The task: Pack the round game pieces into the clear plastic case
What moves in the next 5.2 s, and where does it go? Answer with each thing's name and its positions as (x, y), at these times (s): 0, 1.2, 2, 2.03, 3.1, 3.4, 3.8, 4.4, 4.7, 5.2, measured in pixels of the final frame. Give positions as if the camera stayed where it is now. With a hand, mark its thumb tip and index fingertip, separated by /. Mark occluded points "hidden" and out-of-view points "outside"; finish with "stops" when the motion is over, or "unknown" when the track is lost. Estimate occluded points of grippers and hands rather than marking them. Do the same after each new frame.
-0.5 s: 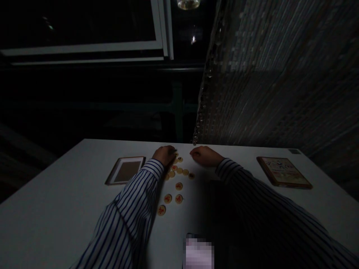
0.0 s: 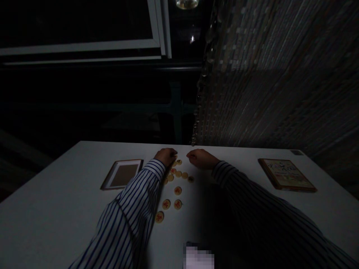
round wooden game piece: hidden (180, 151) (198, 165) (199, 165) (223, 183) (227, 186) (230, 185) (230, 185) (229, 184) (231, 187)
left hand: (175, 158)/(177, 153) (181, 154)/(182, 146) (200, 169)/(200, 157) (201, 170)/(201, 158) (224, 189)/(224, 175) (228, 191)/(228, 178) (227, 187)/(226, 182) (231, 191)/(228, 183) (229, 188)/(225, 180) (228, 185)/(226, 183)
right hand: (191, 158)/(186, 157) (201, 159)/(194, 156) (220, 170)/(211, 164) (221, 171)/(212, 164) (230, 187)/(223, 181) (232, 187)/(226, 182) (234, 186)/(227, 183) (234, 188)/(226, 184) (235, 190)/(227, 181) (231, 195)/(225, 182)

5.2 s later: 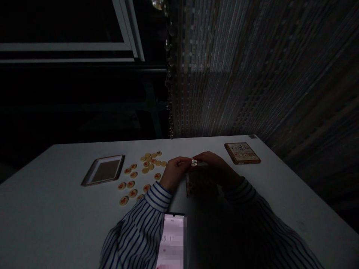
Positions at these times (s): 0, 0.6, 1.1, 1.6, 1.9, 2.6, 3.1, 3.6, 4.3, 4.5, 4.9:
left hand: (193, 162)/(193, 161) (189, 163)/(191, 160) (185, 169)/(188, 165) (185, 171)/(189, 168) (185, 171)/(189, 169) (186, 172)/(189, 170) (186, 172)/(189, 170) (186, 172)/(189, 170) (186, 172)/(189, 170) (186, 172)/(189, 170) (184, 169)/(186, 164)
right hand: (196, 169)/(193, 160) (200, 169)/(196, 161) (210, 172)/(206, 170) (213, 176)/(209, 174) (212, 176)/(209, 174) (213, 175)/(210, 174) (213, 175)/(210, 175) (212, 175)/(209, 173) (210, 174)/(209, 175) (210, 174)/(209, 174) (212, 171)/(207, 168)

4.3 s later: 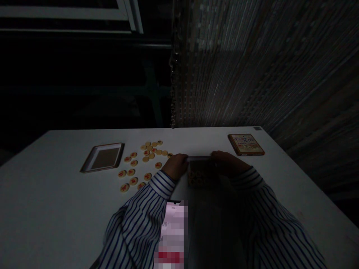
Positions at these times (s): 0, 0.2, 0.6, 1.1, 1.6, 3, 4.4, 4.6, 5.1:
left hand: (187, 162)/(191, 160) (187, 162)/(190, 160) (186, 159)/(187, 153) (188, 160)/(189, 154) (164, 141)/(163, 137) (148, 143)/(148, 137) (150, 148)/(147, 140) (149, 148)/(146, 140) (147, 148)/(146, 140)
right hand: (212, 165)/(211, 165) (213, 164)/(211, 164) (214, 161)/(210, 159) (215, 158)/(210, 155) (213, 152)/(209, 148) (189, 134)/(186, 133) (169, 136)/(167, 135) (164, 141)/(162, 138) (159, 144)/(160, 142)

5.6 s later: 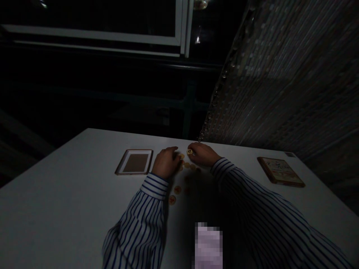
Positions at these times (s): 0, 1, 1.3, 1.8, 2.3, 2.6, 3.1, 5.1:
round wooden game piece: (190, 152) (213, 163) (221, 168) (232, 175) (238, 175) (237, 174) (238, 175) hidden
left hand: (180, 156)/(178, 148) (209, 163)/(210, 161) (217, 168)/(217, 166) (229, 173)/(225, 173) (234, 173)/(233, 174) (234, 173)/(233, 173) (232, 174)/(233, 173) (217, 180)/(220, 176)
right hand: (190, 154)/(189, 150) (211, 168)/(208, 160) (218, 174)/(215, 166) (228, 180)/(224, 171) (235, 181)/(231, 171) (237, 182)/(232, 170) (239, 182)/(233, 174) (239, 190)/(236, 189)

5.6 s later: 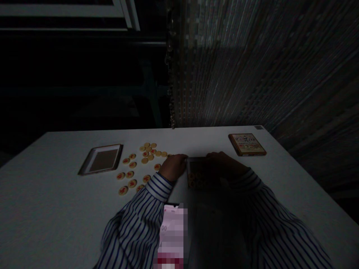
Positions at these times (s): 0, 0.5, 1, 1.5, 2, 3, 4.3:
right hand: (207, 168)/(207, 168) (207, 168)/(207, 168) (207, 168)/(207, 168) (207, 169)/(207, 168) (213, 166)/(210, 165) (216, 159)/(213, 159) (162, 155)/(160, 154)

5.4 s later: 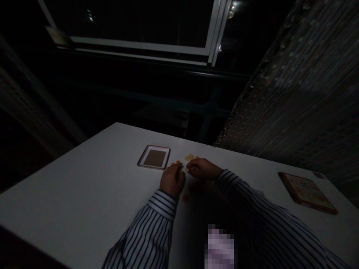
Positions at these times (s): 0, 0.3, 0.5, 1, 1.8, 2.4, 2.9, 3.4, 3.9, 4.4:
round wooden game piece: (187, 167) (188, 167) (189, 168) (189, 174) hidden hidden hidden hidden hidden hidden
round wooden game piece: (187, 158) (187, 158) (187, 158) (187, 158) (187, 158) (187, 157) (188, 150) (187, 150) (185, 157) hidden
left hand: (182, 172)/(182, 164) (188, 174)/(187, 166) (190, 173)/(188, 167) (189, 173)/(187, 175) (181, 157)/(182, 154) (175, 152)/(178, 148) (187, 153)/(186, 147) (190, 151)/(189, 149) (186, 157)/(185, 159) (186, 160)/(183, 162)
right hand: (189, 171)/(187, 170) (190, 169)/(189, 167) (191, 169)/(190, 167) (210, 158)/(207, 159) (198, 159)/(195, 157) (186, 159)/(184, 157) (189, 148)/(187, 150) (189, 147)/(187, 149) (201, 154)/(199, 154) (202, 170)/(201, 166)

